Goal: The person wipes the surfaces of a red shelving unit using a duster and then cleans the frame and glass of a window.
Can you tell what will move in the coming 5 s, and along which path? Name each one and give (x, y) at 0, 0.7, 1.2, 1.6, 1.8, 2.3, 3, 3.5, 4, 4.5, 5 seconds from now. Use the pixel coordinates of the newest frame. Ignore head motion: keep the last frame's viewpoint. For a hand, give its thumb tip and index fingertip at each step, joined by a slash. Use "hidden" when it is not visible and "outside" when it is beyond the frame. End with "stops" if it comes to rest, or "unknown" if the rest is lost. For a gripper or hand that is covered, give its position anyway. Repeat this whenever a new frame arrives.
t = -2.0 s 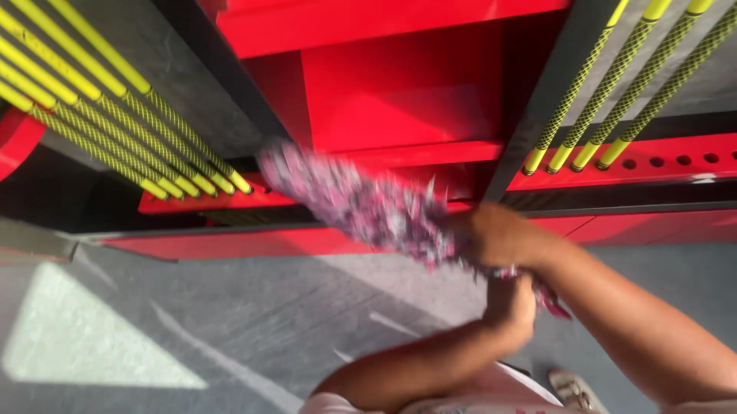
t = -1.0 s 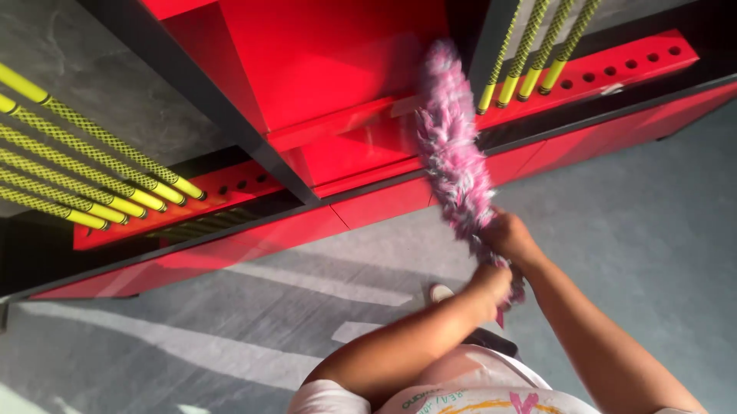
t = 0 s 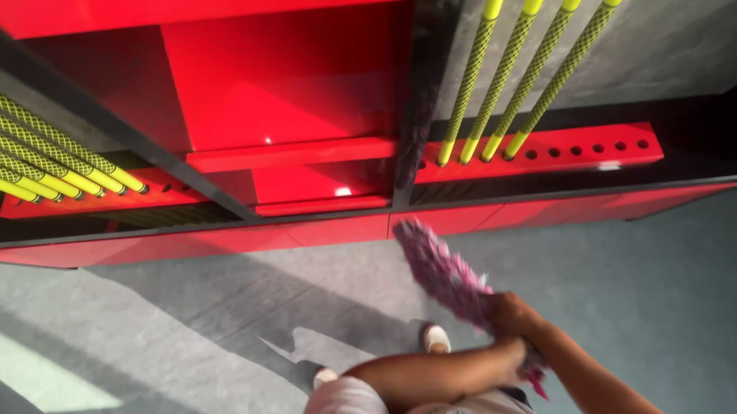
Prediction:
pink and grey fluffy duster: (461, 287) (451, 64) (433, 71) (467, 150) (575, 5) (497, 214) (424, 208) (396, 218) (429, 232) (319, 295) (340, 239)
left hand: (546, 339)/(553, 346) (694, 179)/(687, 162) (618, 87)/(619, 88) (627, 156)/(627, 160) (632, 118)/(626, 123) (585, 168)/(590, 171) (551, 227)/(547, 229) (484, 237)/(485, 235) (516, 253)/(520, 258) (407, 253)/(407, 251) (420, 249)/(423, 253)
right hand: (486, 311)/(475, 293) (638, 162)/(620, 123) (579, 86)/(551, 69) (585, 165)/(550, 143) (625, 98)/(615, 55) (536, 212)/(508, 203) (510, 229)/(488, 225) (441, 234)/(425, 223) (474, 251)/(460, 237) (370, 273)/(350, 273) (375, 248)/(362, 234)

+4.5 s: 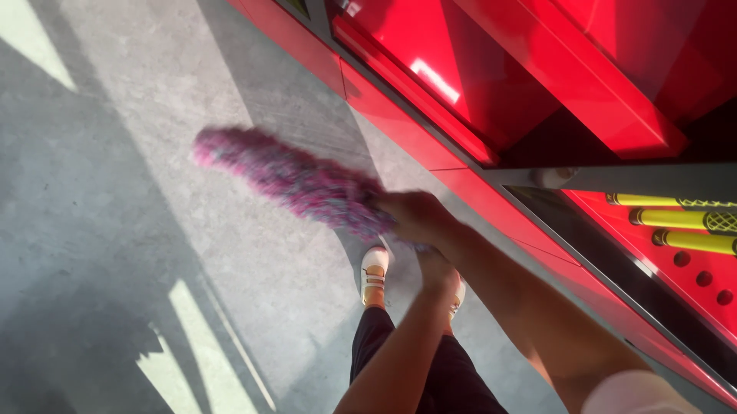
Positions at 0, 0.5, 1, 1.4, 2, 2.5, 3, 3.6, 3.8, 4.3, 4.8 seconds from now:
pink and grey fluffy duster: (322, 193) (394, 145) (486, 245) (447, 210) (549, 341) (498, 252) (531, 280) (561, 319) (518, 294) (499, 272) (481, 247)
left hand: (450, 231)/(451, 228) (464, 233)/(462, 237) (495, 294)/(491, 297) (508, 312)/(504, 310) outside (471, 337)/(472, 346) (469, 370)/(466, 364) (462, 363)/(462, 378) (443, 357)/(443, 372) (425, 318)/(428, 339) (443, 323)/(436, 324)
right hand: (398, 228)/(376, 206) (425, 197)/(424, 167) (503, 303)/(513, 283) (478, 266)/(478, 235) (571, 413)/(567, 383) (471, 293)/(471, 275) (489, 329)/(501, 319) (539, 367)/(531, 336) (502, 338)/(489, 307) (497, 310)/(493, 295) (448, 257)/(459, 244)

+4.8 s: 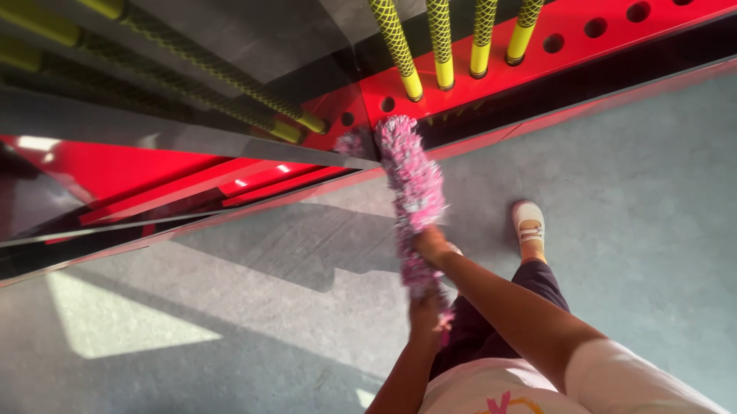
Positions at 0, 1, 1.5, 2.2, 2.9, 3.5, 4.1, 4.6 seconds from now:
pink and grey fluffy duster: (417, 207) (480, 179) (585, 172) (569, 119) (627, 91) (664, 86) (698, 19) outside
left hand: (432, 284)/(435, 287) (462, 279)/(474, 288) (511, 244)/(508, 249) (561, 228)/(571, 238) (622, 188)/(641, 206) (686, 180)/(667, 193) outside outside
right hand: (413, 233)/(416, 215) (458, 228)/(459, 212) (542, 189)/(547, 177) (559, 171)/(570, 150) (615, 168)/(630, 132) (664, 163)/(668, 140) (722, 86)/(718, 40) outside

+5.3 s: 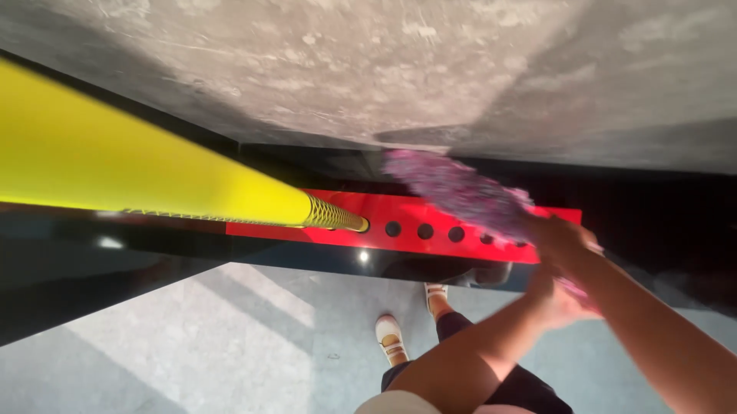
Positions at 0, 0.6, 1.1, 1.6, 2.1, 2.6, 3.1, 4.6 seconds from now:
pink and grey fluffy duster: (484, 205) (429, 217) (576, 288) (607, 300) (570, 305) (590, 299) (597, 274) (620, 378)
left hand: (560, 272)/(596, 261) (469, 272)/(520, 287) (588, 365)/outside (566, 348)/(561, 387) (532, 382)/(507, 387) (532, 349)/(524, 374) (566, 319)/(555, 314) (534, 399)/(513, 393)
right hand: (523, 228)/(526, 234) (475, 263)/(469, 239) (575, 342)/(571, 323) (570, 340)/(585, 315) (537, 359)/(552, 340) (564, 341)/(581, 332) (582, 299)/(602, 291) (554, 382)/(569, 375)

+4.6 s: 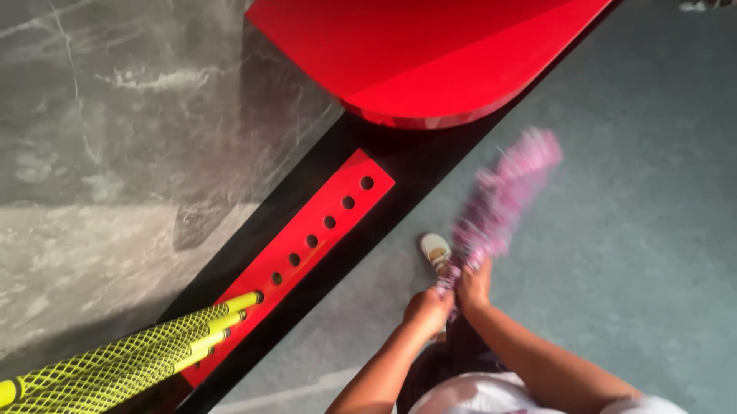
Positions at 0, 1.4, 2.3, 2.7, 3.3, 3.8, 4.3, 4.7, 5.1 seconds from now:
pink and grey fluffy duster: (493, 216) (460, 187) (350, 288) (398, 249) (399, 98) (436, 131) (475, 150) (474, 192) (576, 210)
left hand: (450, 293)/(444, 301) (449, 270)/(445, 276) outside outside (438, 291)/(412, 270) (468, 323)/(444, 308) (509, 357)/(481, 346) (525, 393)/(499, 374) outside/(514, 413)
right hand: (461, 265)/(470, 248) (451, 230)/(452, 225) outside/(411, 370) (392, 332)/(375, 309) (387, 159)/(377, 162) (427, 205)/(412, 200) (465, 243)/(448, 225) (471, 267)/(455, 246) (500, 308)/(491, 275)

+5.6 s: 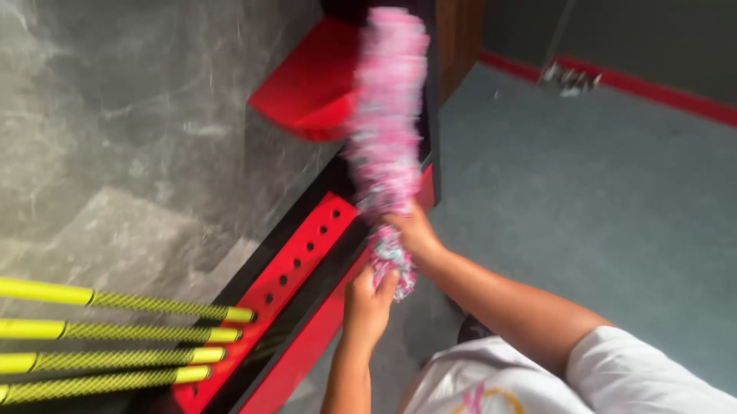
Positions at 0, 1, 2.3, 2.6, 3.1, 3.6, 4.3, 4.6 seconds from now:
pink and grey fluffy duster: (386, 144) (442, 154) outside (514, 104) outside (432, 15) (480, 85) (463, 63)
left hand: (397, 267)/(391, 258) (493, 246)/(488, 244) (536, 83)/(524, 85) (558, 106)/(558, 117) (514, 41)/(502, 46) (529, 80)/(516, 85) (545, 129)/(535, 135) (550, 134)/(542, 139)
right hand: (382, 215)/(379, 197) (477, 205)/(466, 193) (492, 64)/(474, 46) (496, 105)/(480, 105) outside (484, 69)/(470, 60) (512, 98)/(498, 94) (505, 114)/(494, 104)

